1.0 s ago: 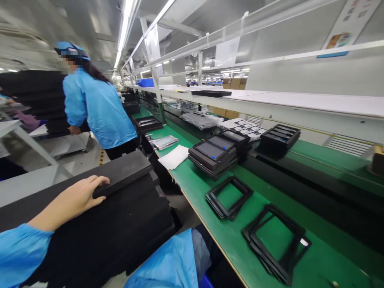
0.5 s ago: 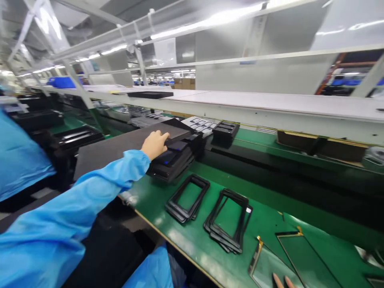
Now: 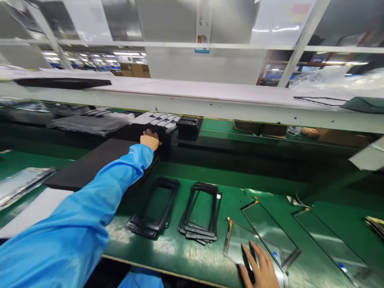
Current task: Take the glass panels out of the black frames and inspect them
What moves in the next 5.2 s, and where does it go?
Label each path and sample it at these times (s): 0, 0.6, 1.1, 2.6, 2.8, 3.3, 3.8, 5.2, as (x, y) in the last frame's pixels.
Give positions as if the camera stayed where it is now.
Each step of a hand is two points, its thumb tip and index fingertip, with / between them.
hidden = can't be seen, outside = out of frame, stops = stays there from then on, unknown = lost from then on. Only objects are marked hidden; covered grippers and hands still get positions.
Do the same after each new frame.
black foam sheet: (99, 162) (122, 163) stops
black-bordered glass panel: (252, 252) (249, 283) outside (213, 286) (213, 287) (214, 277) (207, 269) (204, 263)
black plastic frame: (202, 208) (204, 207) (209, 228) (206, 269) (206, 270) (213, 277) (216, 283) (212, 278)
left hand: (165, 144)/(163, 140) (201, 185)/(200, 182) (199, 203)/(204, 192) (198, 235)/(204, 223) (198, 234)/(204, 222) (199, 239)/(205, 226) (200, 237)/(205, 220) (201, 239)/(204, 225)
right hand: (242, 266)/(240, 249) outside/(252, 286) outside/(287, 275) (231, 279)/(244, 255) (231, 279)/(243, 255) (231, 278)/(246, 256) (228, 277)/(243, 255) (239, 271)/(253, 248)

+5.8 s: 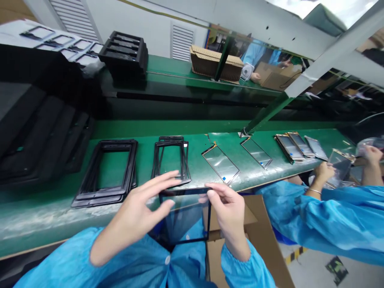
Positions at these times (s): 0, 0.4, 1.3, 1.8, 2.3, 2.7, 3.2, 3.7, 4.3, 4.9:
black-bordered glass panel: (186, 216) (183, 205) (186, 215) (179, 216) (182, 221) (185, 212) (190, 209) (128, 192) outside outside
black-bordered glass panel: (220, 165) (220, 165) (220, 165) (220, 165) (220, 165) (220, 165) (220, 165) (220, 165) (220, 165) (221, 189)
black plastic frame: (186, 216) (183, 205) (186, 215) (179, 216) (182, 221) (185, 212) (190, 209) (128, 192) outside outside
left hand: (177, 198)/(181, 181) (168, 186)/(169, 178) (182, 196)/(191, 188) (182, 192)/(192, 185) (178, 191)/(183, 184) (178, 194)/(181, 181) (176, 192)/(182, 176) (94, 178)/(94, 143) outside (166, 144)/(164, 141)
right hand: (203, 190)/(201, 185) (218, 185)/(210, 188) (212, 197)/(209, 192) (215, 191)/(203, 183) (218, 185)/(205, 201) (229, 185)/(218, 178) (218, 197)/(216, 191) (207, 188)/(202, 173) (214, 170)/(216, 163) (225, 201)/(224, 192)

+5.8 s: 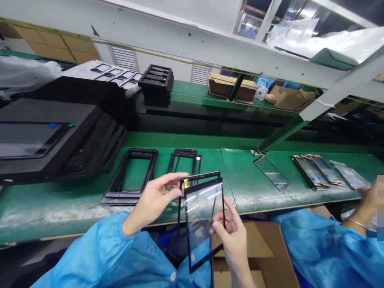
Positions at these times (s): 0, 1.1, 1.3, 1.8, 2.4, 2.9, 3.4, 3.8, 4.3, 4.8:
black-bordered glass panel: (205, 223) (203, 219) (201, 217) (199, 235) (196, 219) (196, 219) (199, 231) (194, 231) (199, 236) (198, 219)
black plastic frame: (199, 212) (201, 216) (201, 217) (198, 236) (196, 220) (196, 220) (198, 231) (194, 232) (199, 237) (197, 220)
left hand: (184, 190)/(188, 175) (187, 192)/(188, 177) (188, 194)/(189, 180) (186, 205)/(190, 194) (184, 200)/(180, 188) (181, 198)/(177, 183) (197, 209)/(206, 206) (196, 202)/(198, 195) (199, 224)/(209, 202) (185, 195)/(185, 181)
right hand: (214, 219)/(222, 199) (212, 218)/(223, 199) (216, 216)/(227, 198) (224, 202)/(220, 200) (237, 206)/(226, 214) (237, 210)/(229, 205) (225, 216)/(220, 210) (230, 204)/(217, 205) (207, 210)/(201, 217) (233, 211)/(229, 206)

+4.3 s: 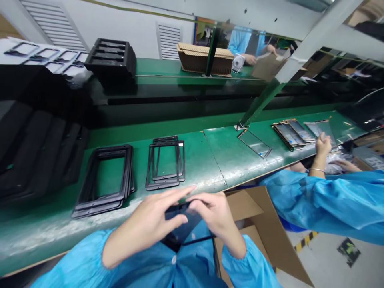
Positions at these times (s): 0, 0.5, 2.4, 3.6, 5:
black-bordered glass panel: (187, 224) (184, 208) outside stops
black-bordered glass panel: (254, 143) (254, 143) hidden (188, 216) (186, 210)
black plastic frame: (187, 224) (184, 208) outside stops
black plastic frame: (163, 166) (163, 166) (161, 166) (182, 209) (191, 205)
left hand: (184, 214)/(193, 188) (163, 189)/(162, 174) (154, 142)/(152, 140) (158, 191)/(165, 177) (166, 189)/(168, 172)
right hand: (189, 199)/(186, 206) (217, 191)/(214, 187) unknown

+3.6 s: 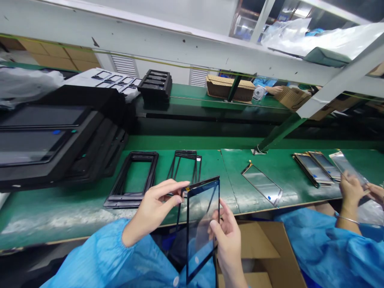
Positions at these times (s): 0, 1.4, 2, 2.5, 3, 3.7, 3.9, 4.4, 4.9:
black-bordered glass panel: (203, 228) (204, 220) (200, 235) (197, 219) (197, 222) (201, 228) (199, 230) (194, 230) (199, 233)
black plastic frame: (197, 220) (204, 219) (198, 236) (195, 220) (195, 223) (201, 229) (198, 231) (193, 231) (198, 234)
left hand: (183, 195)/(191, 184) (189, 195)/(190, 181) (185, 208)/(191, 196) (184, 199)/(182, 188) (184, 200)/(177, 189) (192, 206)/(200, 194) (197, 207)/(204, 208) (197, 203)/(202, 200) (196, 214)/(201, 191)
right hand: (212, 217)/(219, 200) (216, 218)/(226, 202) (222, 205)/(219, 202) (232, 203)/(221, 211) (241, 206)/(230, 218) (228, 214)/(224, 212) (227, 214)/(222, 212) (232, 203)/(219, 204) (220, 206)/(211, 219)

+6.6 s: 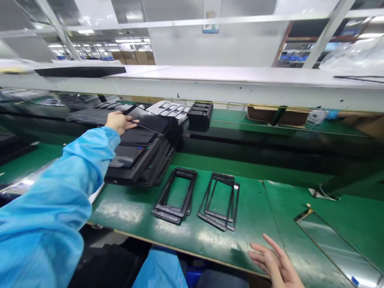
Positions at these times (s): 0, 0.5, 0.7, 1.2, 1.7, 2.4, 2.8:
black-bordered glass panel: (147, 120) (157, 118) (151, 121) stops
black-bordered glass panel: (339, 250) (339, 250) (331, 241) (303, 271) (292, 273) (252, 263) (252, 264)
black plastic frame: (147, 120) (157, 118) (151, 121) stops
black plastic frame: (217, 200) (217, 200) (217, 200) (216, 198) (211, 201) (231, 236) (234, 245)
left hand: (135, 111)/(136, 110) (172, 114)/(171, 114) (209, 159)/(208, 156) (217, 175)/(215, 171) (216, 177)/(215, 173) (220, 217)/(227, 204) (221, 219)/(229, 209)
right hand: (268, 250)/(263, 239) (305, 253)/(308, 250) (310, 238)/(315, 240) outside/(295, 273) (305, 284)/(306, 271) (257, 262)/(262, 242) (259, 265)/(264, 244)

